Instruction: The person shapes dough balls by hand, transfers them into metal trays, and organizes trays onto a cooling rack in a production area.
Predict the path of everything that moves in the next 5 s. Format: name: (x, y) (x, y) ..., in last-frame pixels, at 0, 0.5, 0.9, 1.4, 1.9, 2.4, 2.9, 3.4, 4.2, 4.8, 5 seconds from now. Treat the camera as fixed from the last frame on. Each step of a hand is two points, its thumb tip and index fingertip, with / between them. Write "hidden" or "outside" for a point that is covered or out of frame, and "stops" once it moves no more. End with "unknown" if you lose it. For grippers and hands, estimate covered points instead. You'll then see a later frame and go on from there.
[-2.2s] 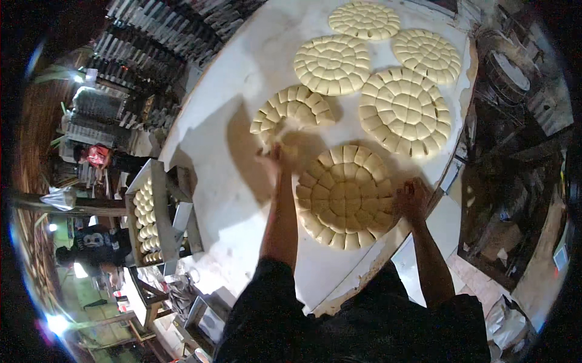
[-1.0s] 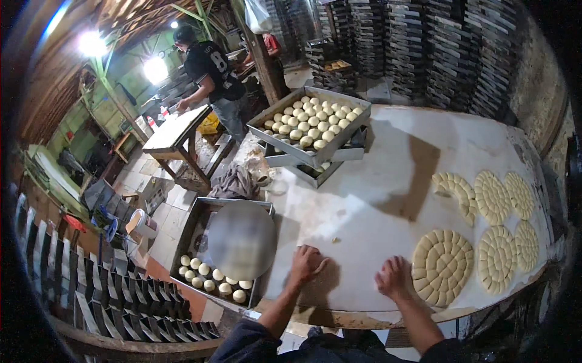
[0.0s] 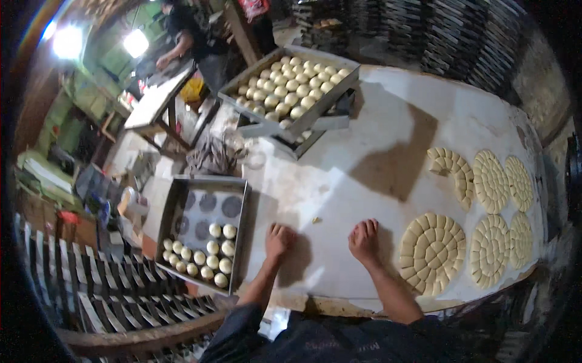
pale dough ball: (273, 243) (260, 244) (227, 210) (223, 213) stops
pale dough ball: (371, 256) (370, 255) (236, 212) stops
pale dough ball: hidden hidden hidden hidden hidden (363, 235) (284, 261) hidden hidden (223, 197) (230, 197)
pale dough ball: hidden hidden hidden hidden hidden (374, 228) (366, 265) hidden hidden (302, 228) (232, 197)
left hand: (293, 236)/(291, 231) (261, 250)/(261, 236) (232, 216)/(228, 200) (371, 207)/(373, 192) (431, 154)/(426, 151) (360, 221)/(363, 219) (293, 263)/(293, 257) (323, 253)/(320, 248) (291, 232)/(289, 228) (232, 201)/(229, 189) (234, 202)/(231, 188)
right hand: (356, 233)/(358, 230) (362, 248)/(363, 250) (238, 219)/(236, 210) (403, 254)/(407, 253) (450, 286)/(450, 287) (433, 276)/(435, 274) (365, 264)/(373, 262) (339, 272)/(344, 264) (359, 229)/(360, 227) (302, 230)/(303, 223) (236, 203)/(234, 193)

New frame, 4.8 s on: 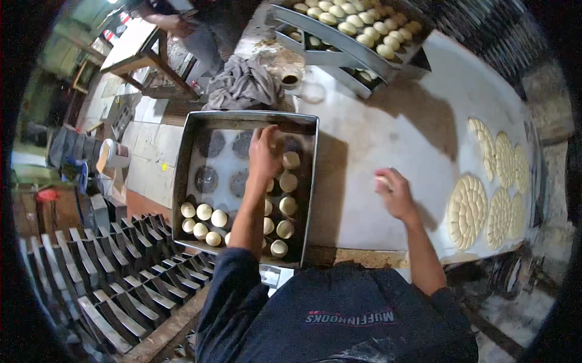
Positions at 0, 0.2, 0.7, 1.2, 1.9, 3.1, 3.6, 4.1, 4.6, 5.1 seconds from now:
pale dough ball: (276, 141) (280, 139) (287, 137) stops
pale dough ball: (382, 183) (302, 143) (306, 139) stops
pale dough ball: hidden hidden hidden (457, 120) (413, 195) hidden hidden (339, 192) (279, 141) (276, 142)
pale dough ball: hidden hidden hidden hidden hidden (413, 217) (417, 198) (429, 225) (299, 145) (295, 143)
left hand: (285, 146)/(282, 130) (281, 146)/(278, 128) (422, 157)/(423, 141) (470, 126)/(463, 123) (418, 190)/(415, 183) (356, 210)/(355, 206) (344, 196)/(344, 192) (330, 199)/(333, 182) (299, 158)/(296, 143) (436, 159)/(437, 145)
right hand: (381, 185)/(381, 176) (304, 150)/(303, 136) (435, 207)/(438, 205) (458, 245)/(463, 243) (452, 235)/(451, 231) (417, 216)/(419, 211) (417, 193)/(419, 190) (425, 213)/(423, 213) (307, 144)/(306, 126) (452, 217)/(457, 214)

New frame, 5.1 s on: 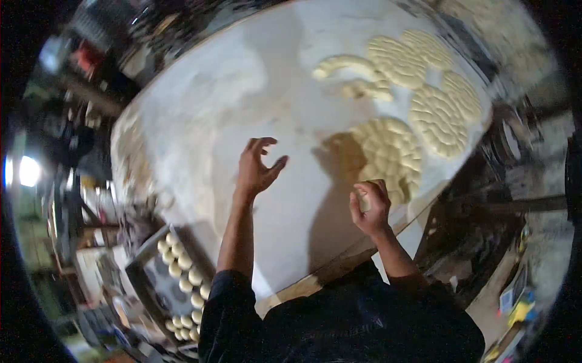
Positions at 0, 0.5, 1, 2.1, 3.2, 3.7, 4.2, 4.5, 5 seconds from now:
pale dough ball: hidden (356, 90) (295, 192) (282, 258) hidden hidden (172, 310) (174, 308) (185, 303)
pale dough ball: hidden hidden (295, 177) (292, 222) hidden (289, 206) (223, 259) (171, 291) (179, 288)
small cut dough piece: hidden (350, 100) (305, 165) (282, 153) (282, 153) (282, 153) (282, 153) (282, 153) (286, 179)
left hand: (285, 158)/(277, 143) (343, 97)/(333, 95) (290, 181)/(277, 178) (282, 251)/(270, 241) (251, 230)/(246, 231) (248, 231)/(240, 223) (192, 300)/(181, 295) (193, 299)/(170, 296) (220, 204)/(206, 194)
right hand: (355, 195)/(360, 187) (421, 181)/(423, 180) (420, 170)/(421, 171) (289, 224)/(289, 211) (298, 223)/(298, 218) (288, 203)/(290, 201) (229, 257)/(225, 251) (187, 290)/(175, 284) (291, 180)/(292, 176)

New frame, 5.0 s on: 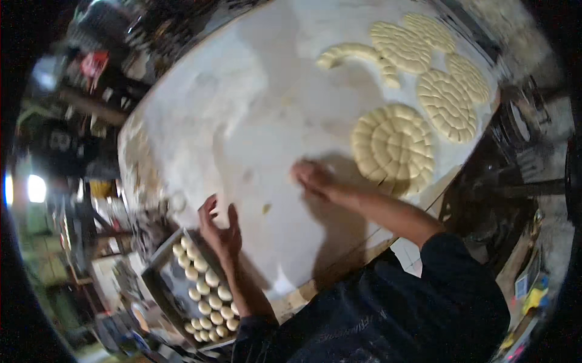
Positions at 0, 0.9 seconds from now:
small cut dough piece: (298, 174) (340, 201)
small cut dough piece: (393, 83) (318, 151)
left hand: (233, 206)/(218, 196) (308, 146)/(298, 140)
right hand: (303, 175)/(305, 170) (329, 213)/(327, 204)

